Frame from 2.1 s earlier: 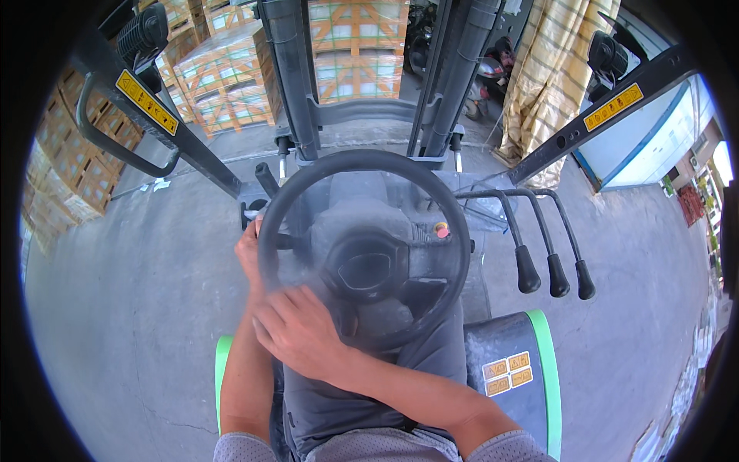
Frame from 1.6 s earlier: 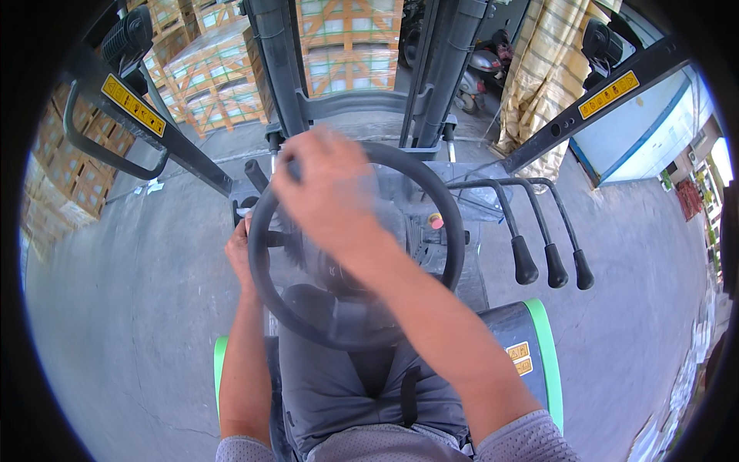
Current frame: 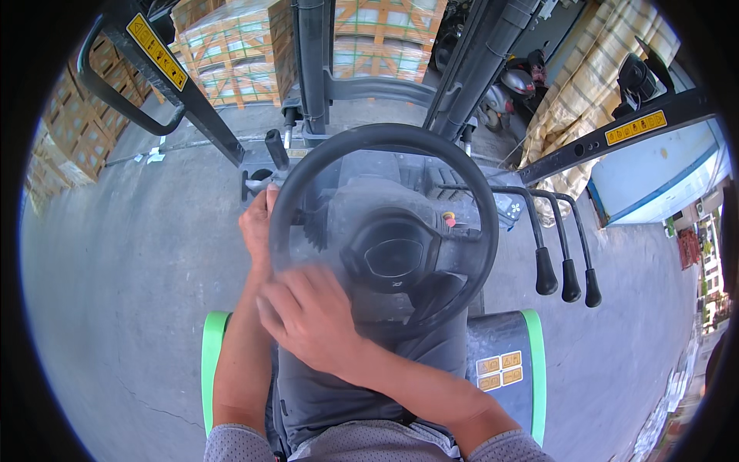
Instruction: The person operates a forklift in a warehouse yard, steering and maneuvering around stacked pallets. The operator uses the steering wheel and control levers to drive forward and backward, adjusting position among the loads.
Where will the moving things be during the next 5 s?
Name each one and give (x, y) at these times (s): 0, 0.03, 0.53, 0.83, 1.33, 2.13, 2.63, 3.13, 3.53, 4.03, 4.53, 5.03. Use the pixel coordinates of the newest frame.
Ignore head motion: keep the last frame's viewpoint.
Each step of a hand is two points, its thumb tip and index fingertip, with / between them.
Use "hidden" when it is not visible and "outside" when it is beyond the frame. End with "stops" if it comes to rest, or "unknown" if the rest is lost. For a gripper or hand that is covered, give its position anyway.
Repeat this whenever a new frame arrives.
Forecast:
black steering wheel with knob: (385, 234) (385, 234) (380, 226) (377, 223) (374, 219) (369, 214) (365, 210) (364, 210) (354, 204) stops
short black hydraulic lever: (543, 258) (543, 258) (543, 258) (543, 258) (543, 258) (543, 258) (543, 258) (543, 258) (527, 235) (540, 230) (543, 216) (547, 213)
left hand: (270, 186)/(277, 203) (271, 185)/(278, 205) (274, 178)/(283, 205) (273, 176)/(282, 204) (272, 175)/(275, 199) (271, 171)/(274, 197) (270, 169)/(272, 195) (266, 167)/(273, 193) (265, 166)/(270, 186) stops
right hand: (267, 303)/(274, 293) (264, 294)/(269, 285) (249, 229)/(248, 214) (250, 222)/(246, 207) (251, 220)/(246, 204) (249, 214)/(243, 197) (246, 210)/(241, 197) (246, 220)/(243, 196) (497, 236)/(502, 224) (533, 225)/(533, 217) (537, 208)/(535, 201) (539, 202)/(535, 195)

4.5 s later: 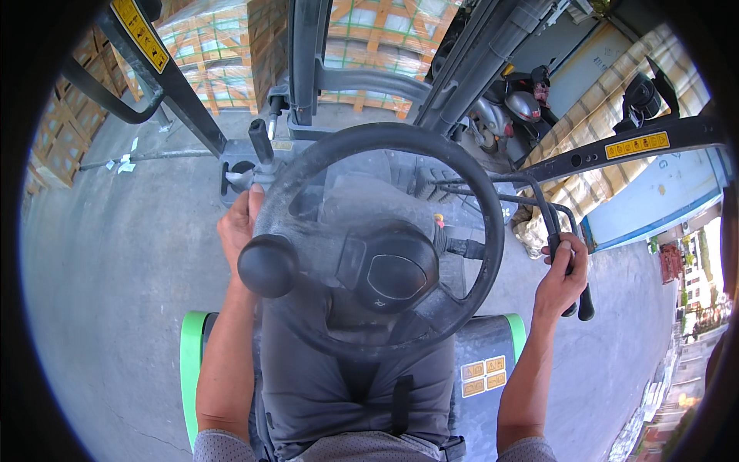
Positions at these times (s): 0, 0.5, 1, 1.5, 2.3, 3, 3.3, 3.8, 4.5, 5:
short black hydraulic lever: (555, 246) (559, 243) (558, 242) (551, 250) (551, 251) (552, 249) (550, 250) (547, 258) (545, 261) (543, 264)
left hand: (255, 187)/(257, 216) (254, 186)/(257, 214) (259, 187)/(261, 207) (266, 189)/(268, 209) (274, 206)/(281, 226) (284, 212)/(290, 229) (281, 212)/(288, 228) (272, 215)/(282, 232) (267, 219)/(278, 236) (265, 222)/(276, 236)
right hand: (565, 246)/(561, 238) (568, 240)/(563, 232) (566, 241)/(561, 233) (560, 252)/(556, 242) (561, 257)/(557, 249) (559, 255)/(556, 248) (558, 257)/(554, 249) (554, 263)/(550, 255) stops

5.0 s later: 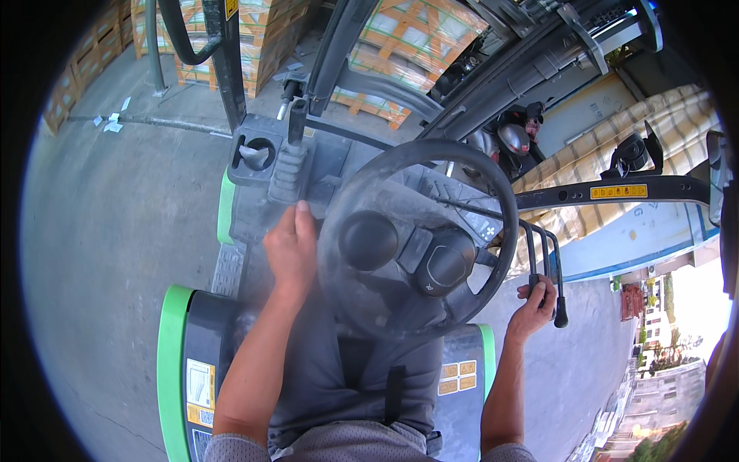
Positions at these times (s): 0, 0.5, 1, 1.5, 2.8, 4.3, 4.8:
black steering wheel with knob: (420, 240) (420, 240) (420, 240) (420, 240) (424, 245) (478, 255) (468, 262)
left hand: (301, 205)/(306, 221) (296, 208)/(300, 226) (294, 209)/(301, 230) (293, 208)/(297, 232) (320, 166)/(320, 189) (190, 397)/(180, 396) (182, 390)/(173, 389)
right hand: (543, 283)/(540, 276) (541, 287)/(538, 279) (543, 291)/(541, 282) (467, 294)/(479, 269) (340, 330)/(338, 320) (549, 163)/(543, 179) (465, 342)/(471, 333)

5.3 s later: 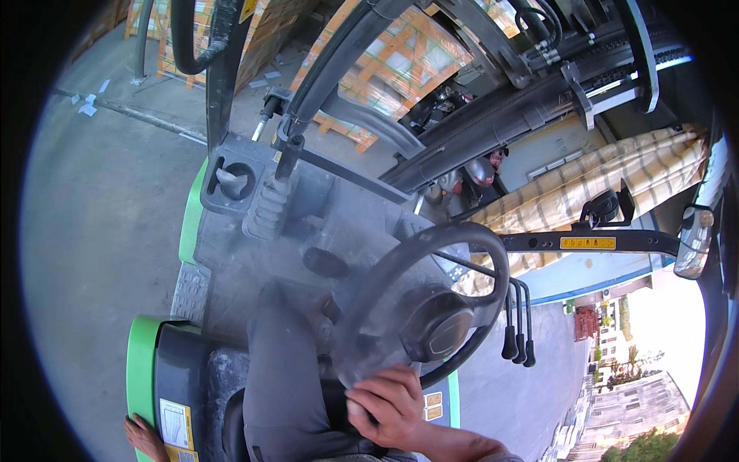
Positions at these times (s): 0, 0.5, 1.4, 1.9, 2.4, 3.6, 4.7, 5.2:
black steering wheel with knob: (425, 310) (420, 311) (407, 303) (409, 305) (417, 306) stops
black direction selector stalk: (324, 263) (324, 263) (324, 263) (315, 256) hidden hidden (323, 294) (320, 292)
left hand: (133, 415)/(125, 417) (130, 412)/(124, 415) (134, 367)/(123, 366) (312, 225)/(301, 232) (288, 261)/(284, 275) (282, 259)/(283, 282) (293, 266)/(294, 284) (288, 265)/(295, 285)
right hand: (349, 398)/(350, 388) (501, 240)/(500, 240) (459, 358)/(468, 355) (484, 328)/(489, 327) (335, 315)/(348, 296) (496, 315)/(498, 311) (513, 297)/(512, 292) (514, 282)/(514, 276)

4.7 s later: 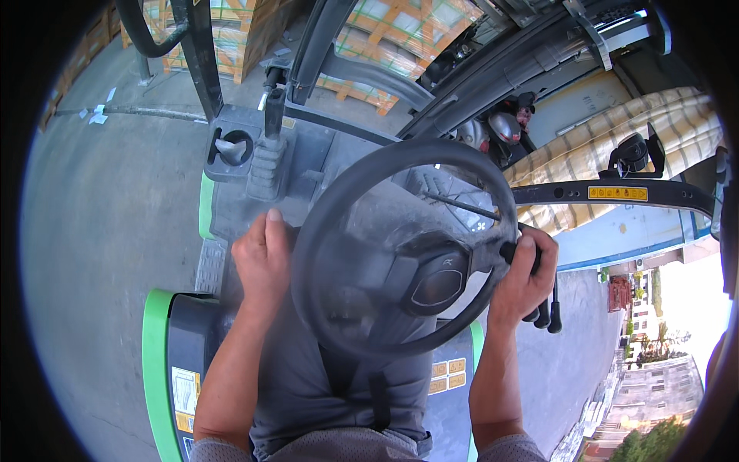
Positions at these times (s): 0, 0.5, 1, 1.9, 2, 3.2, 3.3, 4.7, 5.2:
black direction selector stalk: (291, 236) (286, 235) (282, 233) (281, 233) (281, 233) (286, 215) (286, 217) (313, 229) (299, 231)
left hand: (272, 213)/(278, 233) (267, 213)/(279, 235) (266, 213)/(277, 234) (266, 212)/(277, 234) (266, 212)/(277, 234) (276, 188)/(276, 214) (276, 188)/(276, 214) (293, 189)/(288, 217) (270, 215)/(273, 220)
right hand: (526, 242)/(524, 237) (525, 223)/(524, 215) (524, 229)/(525, 220) (525, 229)/(525, 221) (525, 229)/(525, 221) (524, 229)/(524, 222) (523, 229)/(524, 223) (557, 304)/(552, 302) (557, 301)/(551, 301)

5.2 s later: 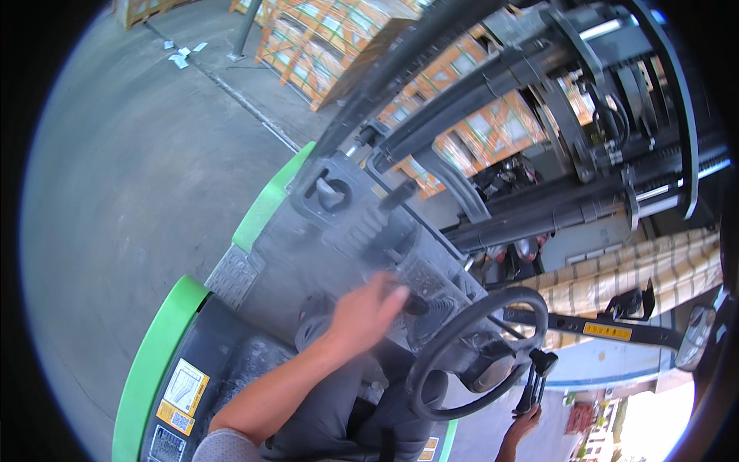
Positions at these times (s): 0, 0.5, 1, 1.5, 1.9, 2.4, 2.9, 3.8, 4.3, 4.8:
short black hydraulic lever: (525, 397) (525, 397) (525, 397) (525, 397) (525, 397) (525, 397) (525, 397) (525, 397) (526, 396) (537, 385)
long black hydraulic lever: (537, 404) (537, 411) (537, 417) (537, 422) (536, 414) (528, 416) (535, 413) (537, 412) (537, 412) hidden
left hand: (386, 287)/(379, 289) (171, 348)/(155, 334) (173, 355)/(157, 339) (157, 342)/(143, 331) (148, 335)/(135, 324) stops
right hand: (537, 404)/(531, 404) (523, 397)/(529, 391) (530, 389)/(534, 387) (541, 427)/(533, 428) (543, 418)/(531, 417) (520, 431)/(506, 434) (541, 420)/(528, 421) (549, 419)/(550, 417) (525, 405)/(528, 399) (543, 387)/(541, 384)

